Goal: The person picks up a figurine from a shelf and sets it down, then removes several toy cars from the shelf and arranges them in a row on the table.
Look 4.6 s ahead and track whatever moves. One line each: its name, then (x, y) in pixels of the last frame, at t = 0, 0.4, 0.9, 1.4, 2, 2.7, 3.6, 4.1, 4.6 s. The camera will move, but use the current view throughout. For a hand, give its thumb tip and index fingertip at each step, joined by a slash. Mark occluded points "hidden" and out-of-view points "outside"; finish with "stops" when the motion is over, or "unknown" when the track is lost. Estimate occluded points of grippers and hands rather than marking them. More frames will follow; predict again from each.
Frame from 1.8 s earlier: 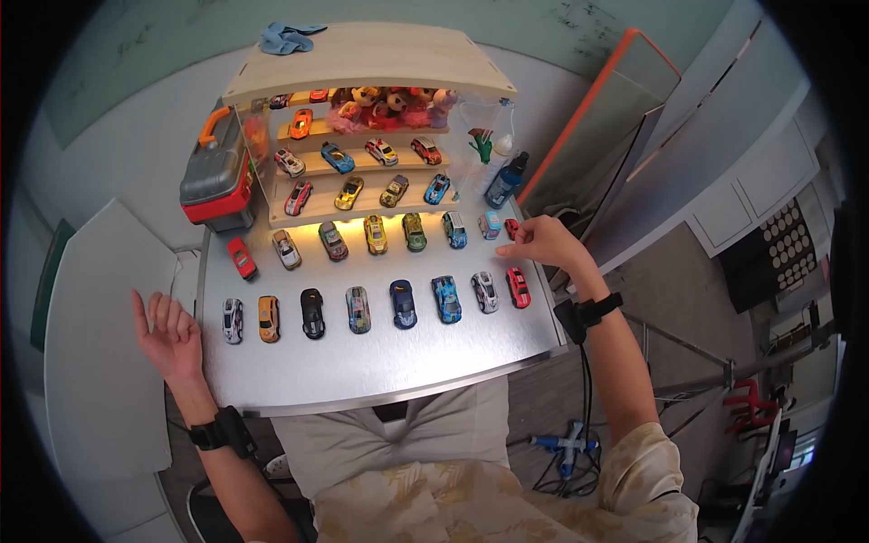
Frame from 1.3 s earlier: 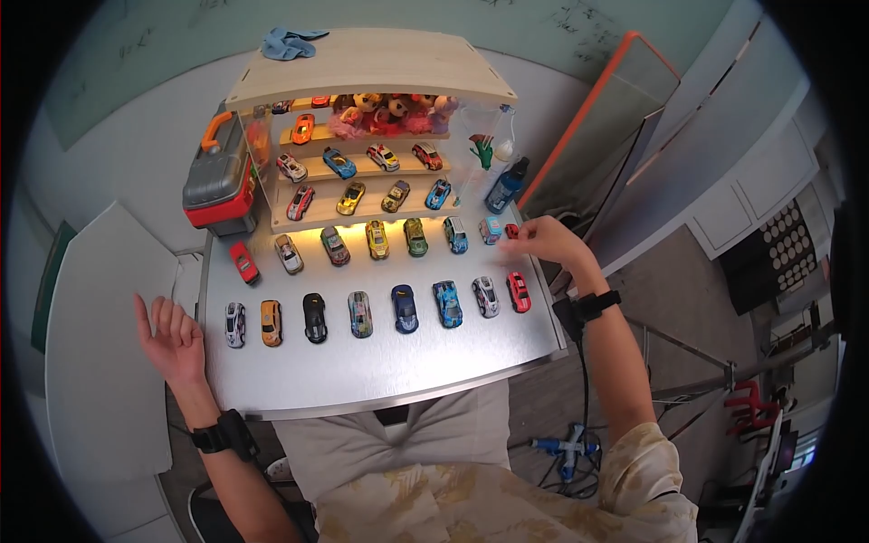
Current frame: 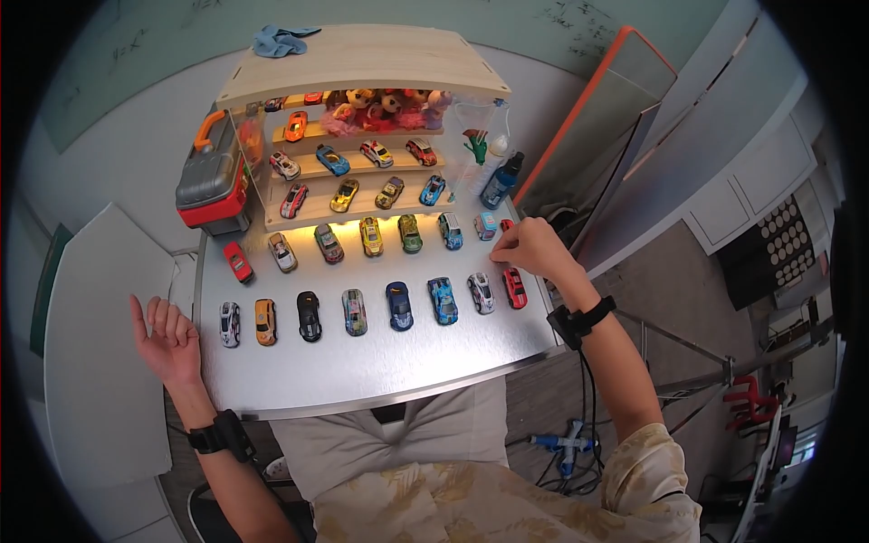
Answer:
right hand: (499, 256)/(499, 251) (499, 257)/(500, 251) (538, 198)/(531, 190) (577, 219)/(578, 210) (593, 221)/(579, 213) stops

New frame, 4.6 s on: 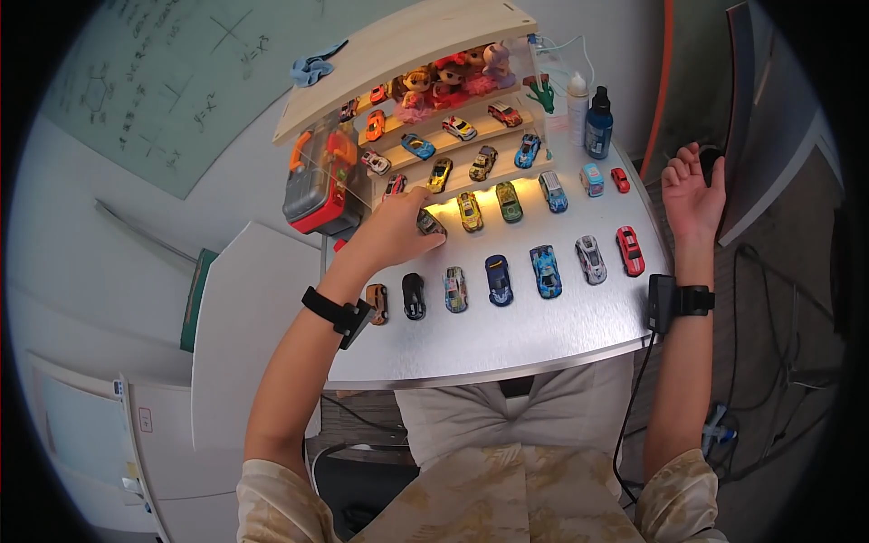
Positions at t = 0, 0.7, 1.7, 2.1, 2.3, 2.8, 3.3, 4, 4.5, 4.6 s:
left hand: (440, 240)/(428, 201) (476, 233)/(474, 189) (520, 223)/(518, 177) (522, 224)/(521, 178) (524, 213)/(516, 165) (344, 212)/(332, 184) (330, 335)/(310, 297) (341, 331)/(338, 280) stops

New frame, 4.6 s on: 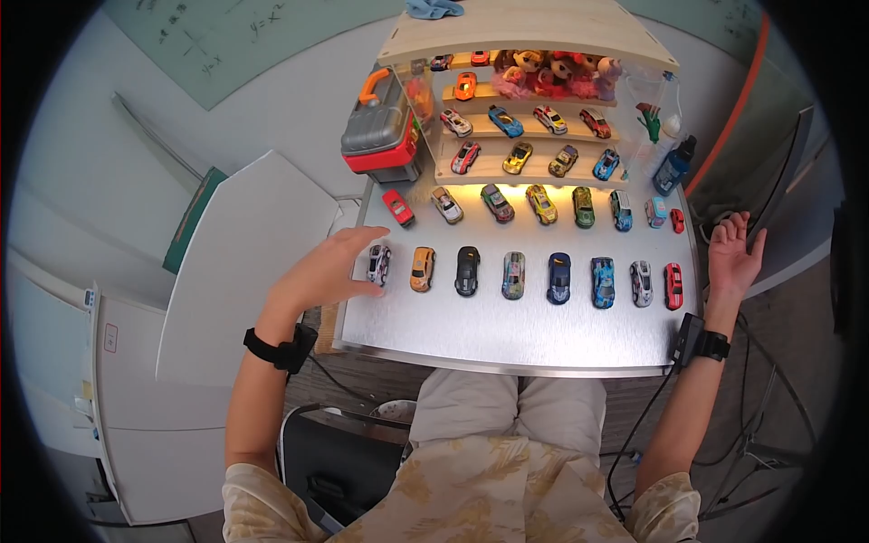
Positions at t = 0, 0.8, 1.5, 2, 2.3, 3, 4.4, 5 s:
left hand: (379, 292)/(384, 232) (426, 296)/(437, 234) (469, 300)/(488, 241) (516, 304)/(536, 245) (519, 300)/(541, 245) (572, 304)/(592, 249) (621, 314)/(640, 255) (655, 308)/(674, 258)

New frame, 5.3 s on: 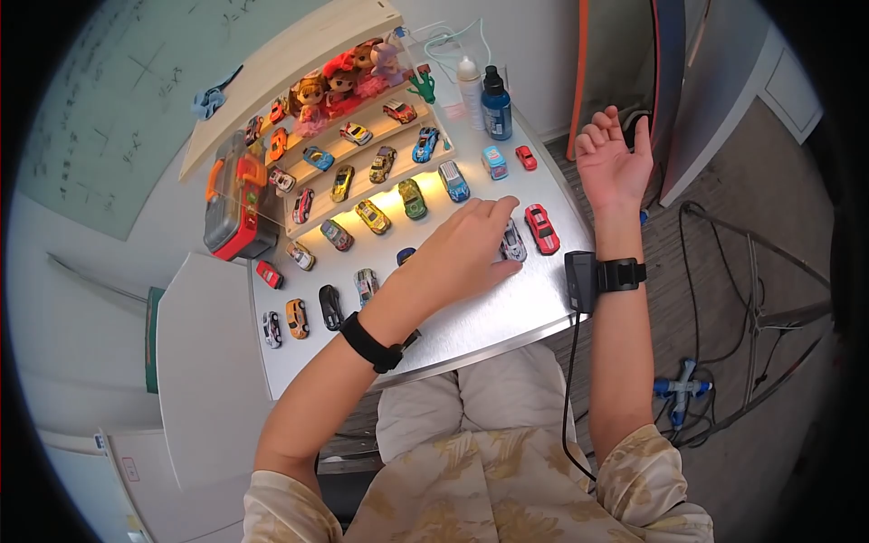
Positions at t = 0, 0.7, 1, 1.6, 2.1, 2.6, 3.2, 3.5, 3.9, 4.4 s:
left hand: (516, 265)/(516, 205) (556, 252)/(554, 190) (563, 246)/(557, 182) (177, 265)/(194, 261) (115, 249)/(116, 230) (106, 257)/(104, 226) (135, 246)/(128, 236) (135, 251)/(127, 243) (130, 265)/(126, 268) (126, 280)/(138, 299)
right hand: (644, 118)/(611, 113) (648, 121)/(616, 114) (648, 121)/(615, 115) (650, 84)/(608, 79) outside outside outside outside outside outside

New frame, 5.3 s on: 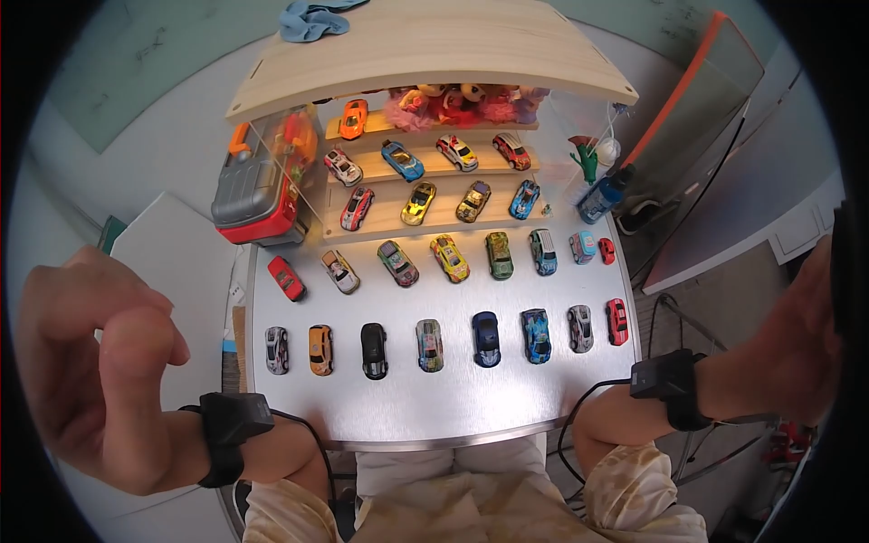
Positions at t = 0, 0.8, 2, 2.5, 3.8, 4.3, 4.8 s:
left hand: (139, 310)/(134, 316) (119, 276)/(122, 212) (110, 289)/(121, 222) (93, 281)/(107, 213) (130, 269)/(127, 192) (106, 287)/(113, 232) (103, 311)/(111, 261)

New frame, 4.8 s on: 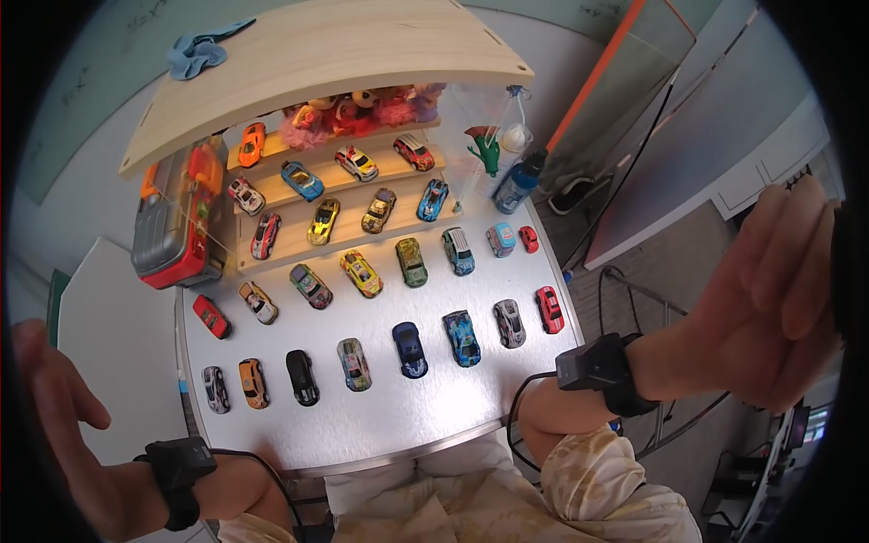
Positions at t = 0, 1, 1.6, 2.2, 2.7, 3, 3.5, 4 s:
left hand: (55, 379)/(52, 329) (60, 347)/(38, 297) (54, 368)/(41, 304) (39, 373)/(38, 305) (44, 370)/(39, 304) (48, 368)/(43, 301) (75, 373)/(46, 320) (70, 379)/(49, 313)

